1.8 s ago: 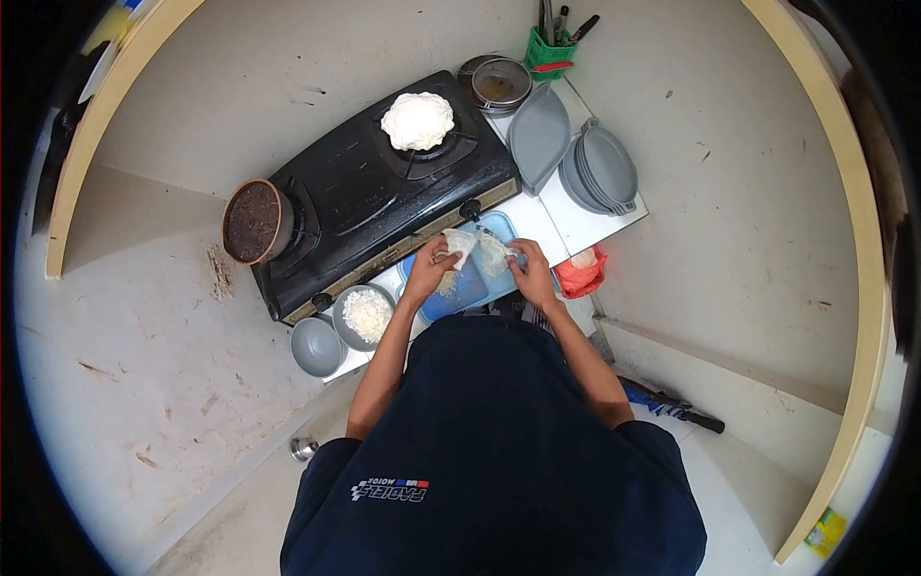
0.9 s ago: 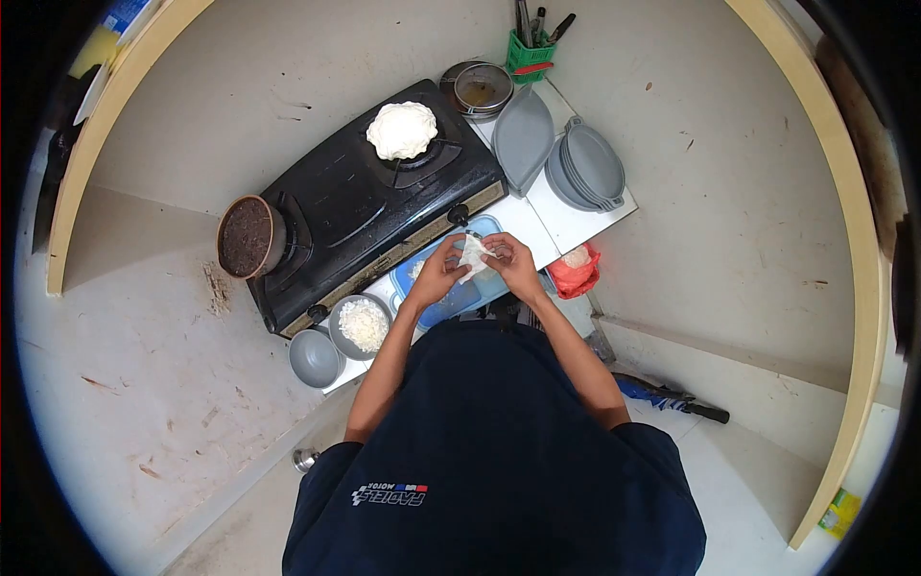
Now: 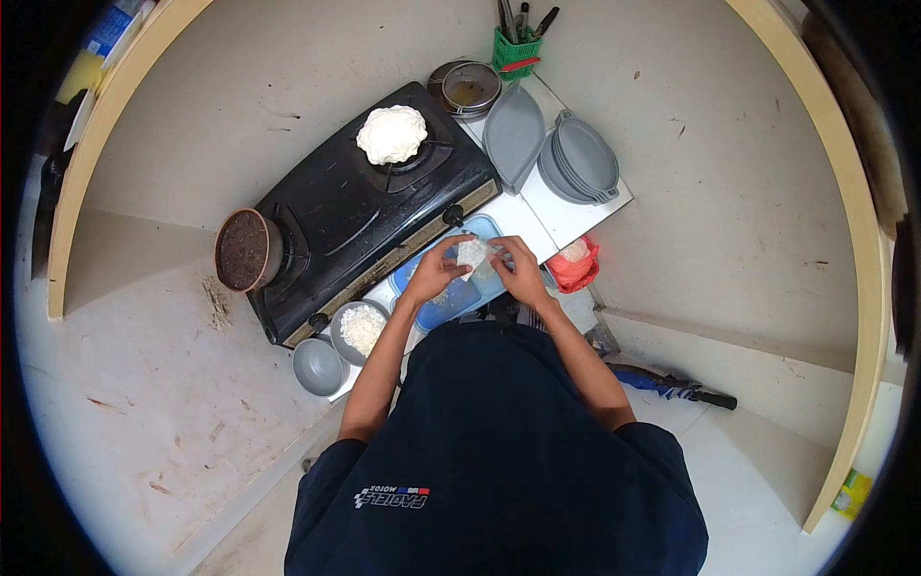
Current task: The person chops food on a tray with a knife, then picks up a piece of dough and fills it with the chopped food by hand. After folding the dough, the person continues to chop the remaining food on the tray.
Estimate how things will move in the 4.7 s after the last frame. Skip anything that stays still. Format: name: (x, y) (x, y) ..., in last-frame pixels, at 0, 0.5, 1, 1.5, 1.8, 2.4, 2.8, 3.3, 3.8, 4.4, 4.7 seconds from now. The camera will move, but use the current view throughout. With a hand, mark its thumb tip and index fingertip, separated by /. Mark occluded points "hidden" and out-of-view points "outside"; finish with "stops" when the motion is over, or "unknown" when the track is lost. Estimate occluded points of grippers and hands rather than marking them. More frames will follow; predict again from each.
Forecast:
left hand: (470, 269)/(473, 240) (472, 256)/(471, 236) (461, 246)/(457, 233) (474, 262)/(474, 245) (480, 261)/(480, 256) (478, 251)/(480, 257) (476, 254)/(478, 260) (481, 259)/(481, 255) (476, 253)/(481, 251) (480, 264)/(481, 255) (474, 260)/(480, 255)

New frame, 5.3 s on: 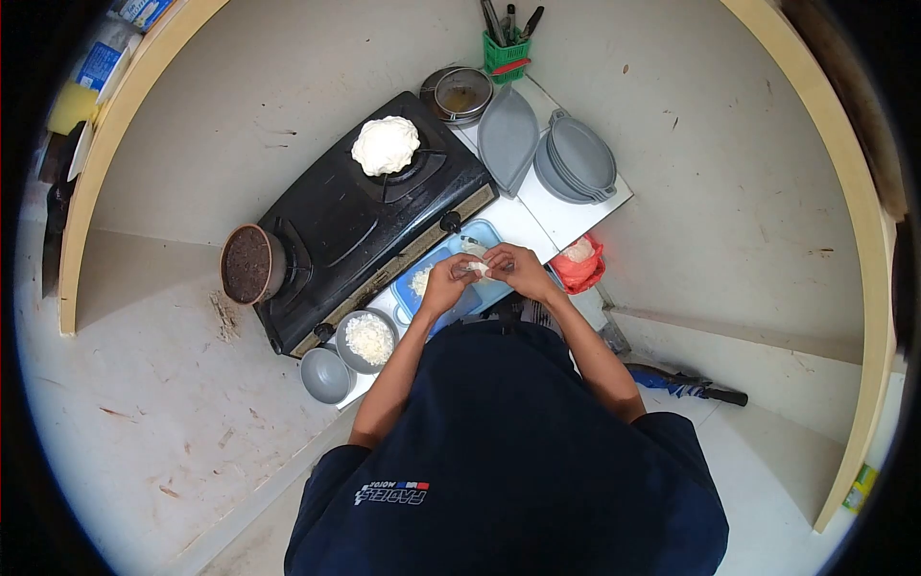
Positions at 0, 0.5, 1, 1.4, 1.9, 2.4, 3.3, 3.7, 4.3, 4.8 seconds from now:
folded white dough-like piece: (478, 268) (479, 269) (474, 260) (469, 265) (457, 284) (448, 315) (412, 353) (416, 324) (428, 320) (435, 316)
small knife with dark red handle: (472, 240) (472, 240) (472, 240) (472, 240) (493, 260) (508, 244) (455, 287) (458, 296) (466, 291) (471, 291)
left hand: (478, 276)/(478, 262) (469, 269)/(480, 265) (464, 258)/(475, 258) (464, 267)/(464, 261) (454, 288)/(452, 277) (448, 321)/(443, 316) (416, 355)/(409, 352) (420, 329)/(418, 320) (427, 323)/(421, 321) (438, 325)/(434, 313)
right hand: (488, 275)/(486, 260) (483, 272)/(480, 258) (476, 263)/(480, 256) (482, 261)/(476, 264) (512, 282)/(511, 264) (529, 258)/(526, 247) (457, 289)/(469, 283) (463, 295)/(476, 290) (478, 291)/(491, 289) (481, 291)/(494, 290)

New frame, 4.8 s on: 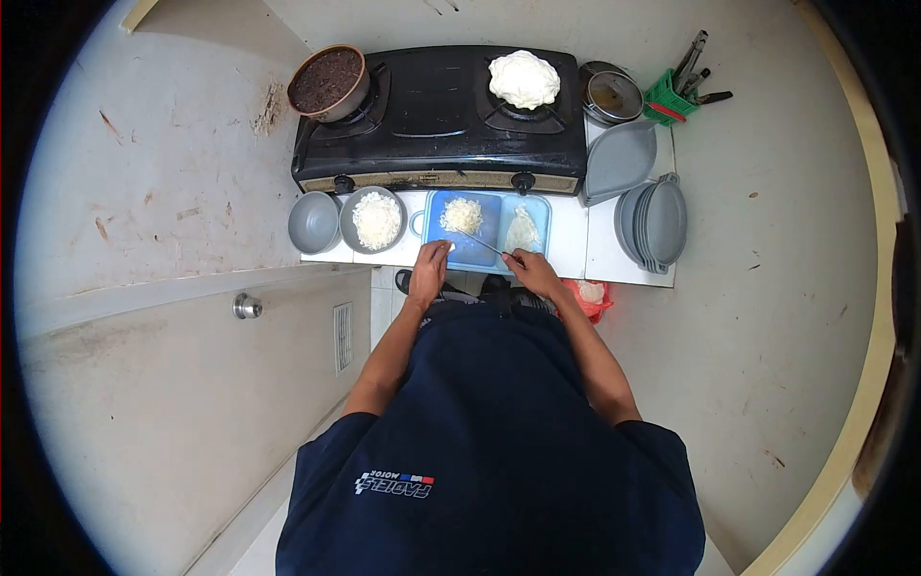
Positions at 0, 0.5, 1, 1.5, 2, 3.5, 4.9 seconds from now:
small knife with dark red handle: (495, 251) (490, 249) (493, 251) (488, 253) (482, 262) (473, 264) (474, 266)
right hand: (504, 257)/(513, 265) (500, 257)/(509, 267) (501, 257)/(512, 267) (496, 261)/(506, 270) (486, 274)/(497, 272) (474, 274)/(488, 271) (476, 279)/(489, 275)

